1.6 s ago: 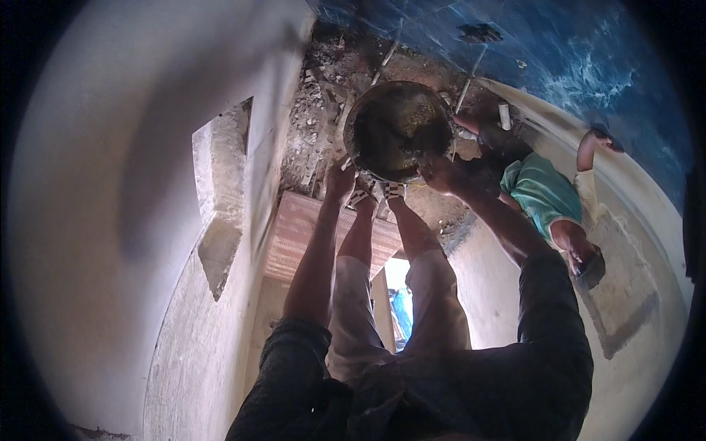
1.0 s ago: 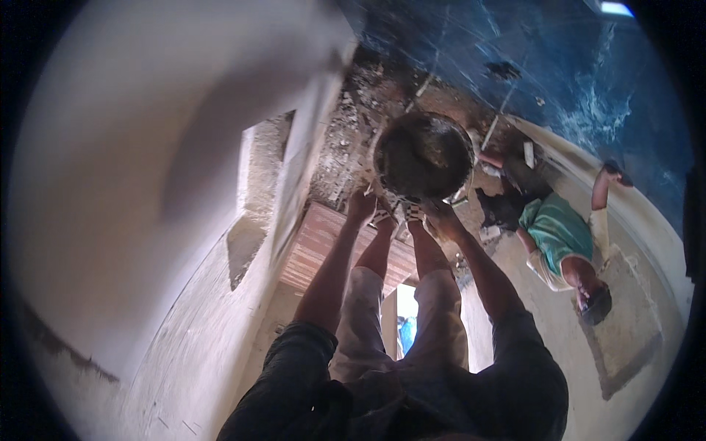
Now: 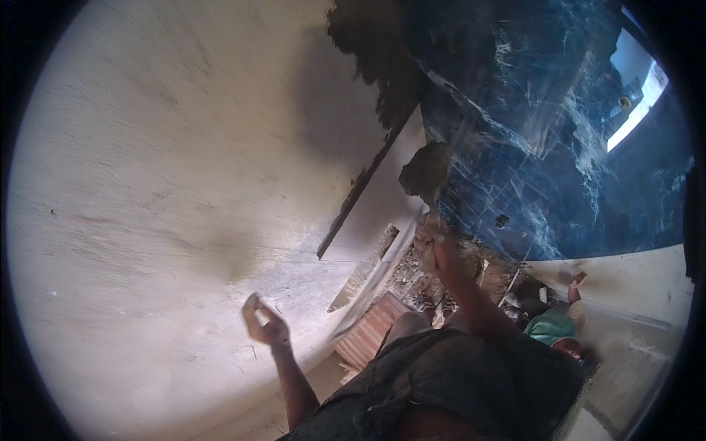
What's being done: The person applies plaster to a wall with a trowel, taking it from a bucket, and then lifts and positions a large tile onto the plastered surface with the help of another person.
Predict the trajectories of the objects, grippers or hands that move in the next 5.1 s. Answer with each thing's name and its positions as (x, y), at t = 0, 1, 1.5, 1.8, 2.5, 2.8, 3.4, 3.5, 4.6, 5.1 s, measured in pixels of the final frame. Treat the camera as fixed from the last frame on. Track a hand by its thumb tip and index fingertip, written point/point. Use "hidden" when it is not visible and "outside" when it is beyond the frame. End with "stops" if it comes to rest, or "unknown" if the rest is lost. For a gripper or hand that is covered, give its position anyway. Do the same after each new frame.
steel trowel with wooden handle: (427, 187) (375, 165) (346, 137) (324, 155) (344, 119) (375, 165) (357, 165) (335, 163) (375, 169) (371, 149)
left hand: (258, 303)/(256, 297) (184, 296)/(161, 299) (181, 298)/(159, 304) (183, 296)/(161, 299) (182, 301)/(159, 307) (180, 296)/(156, 300) stops
right hand: (424, 231)/(426, 222) (355, 188)/(365, 182) (314, 157)/(333, 150) (311, 194)/(328, 184) (324, 146)/(331, 142) (358, 194)/(361, 188) (334, 205)/(339, 197) (334, 208)/(338, 199) (363, 188)/(365, 186) (351, 171)/(357, 167)

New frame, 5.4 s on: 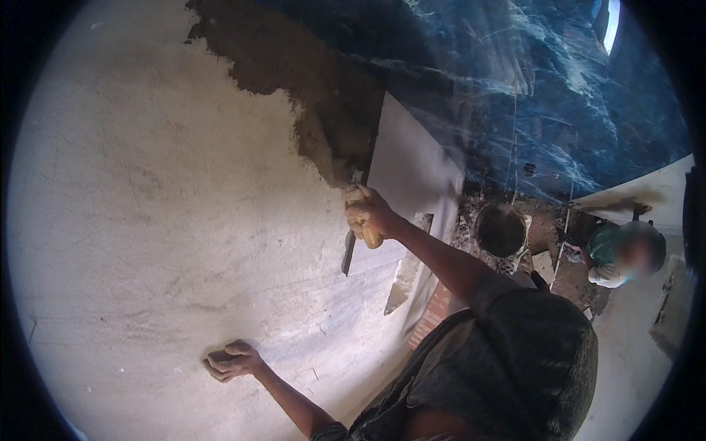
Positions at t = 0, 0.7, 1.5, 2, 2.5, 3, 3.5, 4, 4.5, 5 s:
steel trowel with wooden handle: (351, 168) (365, 151) (331, 126) (294, 152) (297, 130) (320, 204) (508, 219) (520, 226) (507, 248) (501, 251)
left hand: (226, 347)/(207, 357) (225, 348)/(207, 358) (226, 346)/(209, 356) (226, 345)/(209, 355) (228, 346)/(209, 356) (230, 344)/(212, 356) (450, 291)/(447, 287) (479, 255)/(476, 251) (482, 254)/(484, 248) (480, 255)/(484, 249)
right hand: (349, 208)/(348, 198) (356, 173)/(359, 169) (322, 159)/(326, 154) (300, 201)/(307, 176) (302, 166)/(313, 144) (354, 241)/(351, 224) (517, 243)/(523, 231) (535, 241)/(531, 231) (515, 255)/(514, 247) (507, 264)/(508, 261)

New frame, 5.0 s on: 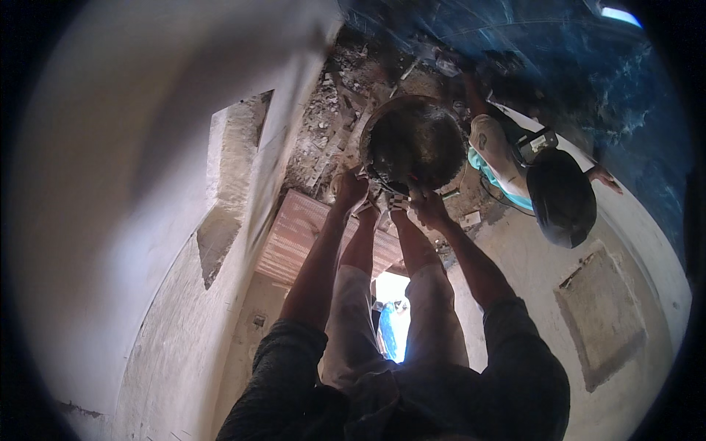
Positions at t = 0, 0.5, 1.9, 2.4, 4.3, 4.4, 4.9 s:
steel trowel with wooden handle: (402, 171) (417, 174) hidden hidden hidden hidden hidden
left hand: (362, 176)/(371, 162) (329, 214)/(328, 214) outside/(155, 431) unknown
right hand: (411, 201)/(413, 191) (431, 222)/(438, 211) unknown

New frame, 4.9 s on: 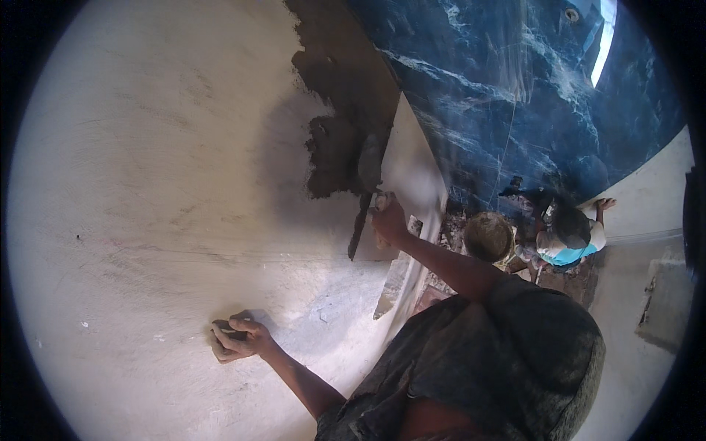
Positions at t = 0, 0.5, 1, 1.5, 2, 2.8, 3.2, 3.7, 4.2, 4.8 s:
steel trowel with wooden handle: (372, 176) (368, 183) (360, 185) (344, 167) (314, 175) (340, 185) (333, 188) (362, 143) (333, 136) (378, 180)
right hand: (368, 209)/(379, 197) (364, 203)/(372, 205) (352, 205)/(352, 203) (331, 200)/(335, 196) (305, 223)/(311, 222) (327, 227)/(329, 219) (328, 230)/(331, 217) (358, 166)/(360, 163) (320, 176)/(325, 167) (375, 200)/(375, 194)

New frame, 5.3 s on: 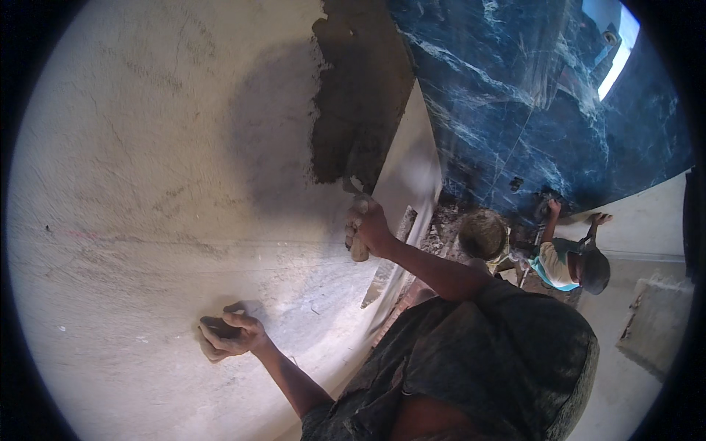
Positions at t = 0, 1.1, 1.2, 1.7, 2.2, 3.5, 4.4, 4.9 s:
steel trowel with wooden handle: (359, 176) (324, 92) (314, 106) (444, 193) (499, 229) (496, 232) (485, 249) (479, 252)
left hand: (227, 316)/(202, 323) (225, 315)/(203, 323) (223, 309)/(201, 318) (344, 297)/(330, 293) (453, 285)/(450, 283) (462, 246)/(461, 242) (462, 250)/(462, 244) (457, 251)/(457, 245)
right hand: (351, 211)/(352, 209) (321, 144)/(329, 131) (317, 157)/(323, 140) (456, 233)/(455, 217) (509, 247)/(512, 241) (507, 241)/(503, 231) (494, 255)/(493, 250) (489, 263)/(488, 254)

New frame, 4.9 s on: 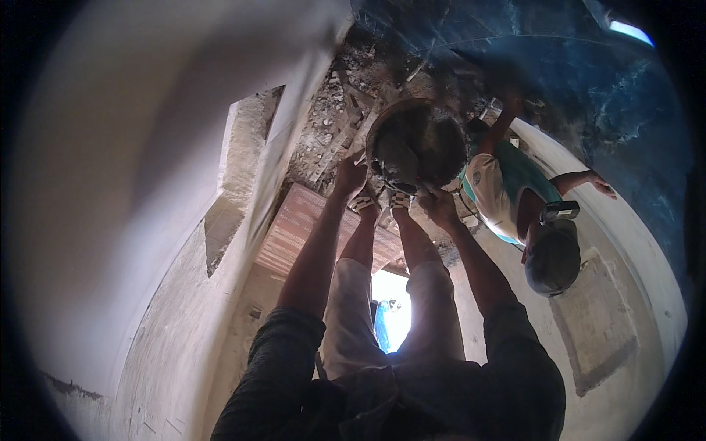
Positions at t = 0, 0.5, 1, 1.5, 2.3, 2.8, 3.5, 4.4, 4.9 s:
steel trowel with wooden handle: (404, 171) (451, 209) outside hidden hidden hidden hidden hidden hidden
left hand: (361, 165)/(362, 148) (326, 247)/(323, 241) (271, 289)/(272, 281) (293, 307)/(292, 294) (267, 330)/(262, 310) (298, 338)/(293, 328) (279, 333)/(275, 315) (290, 343)/(286, 327) (286, 344)/(282, 328)
right hand: (421, 198)/(420, 179) (479, 270)/(494, 236) unknown

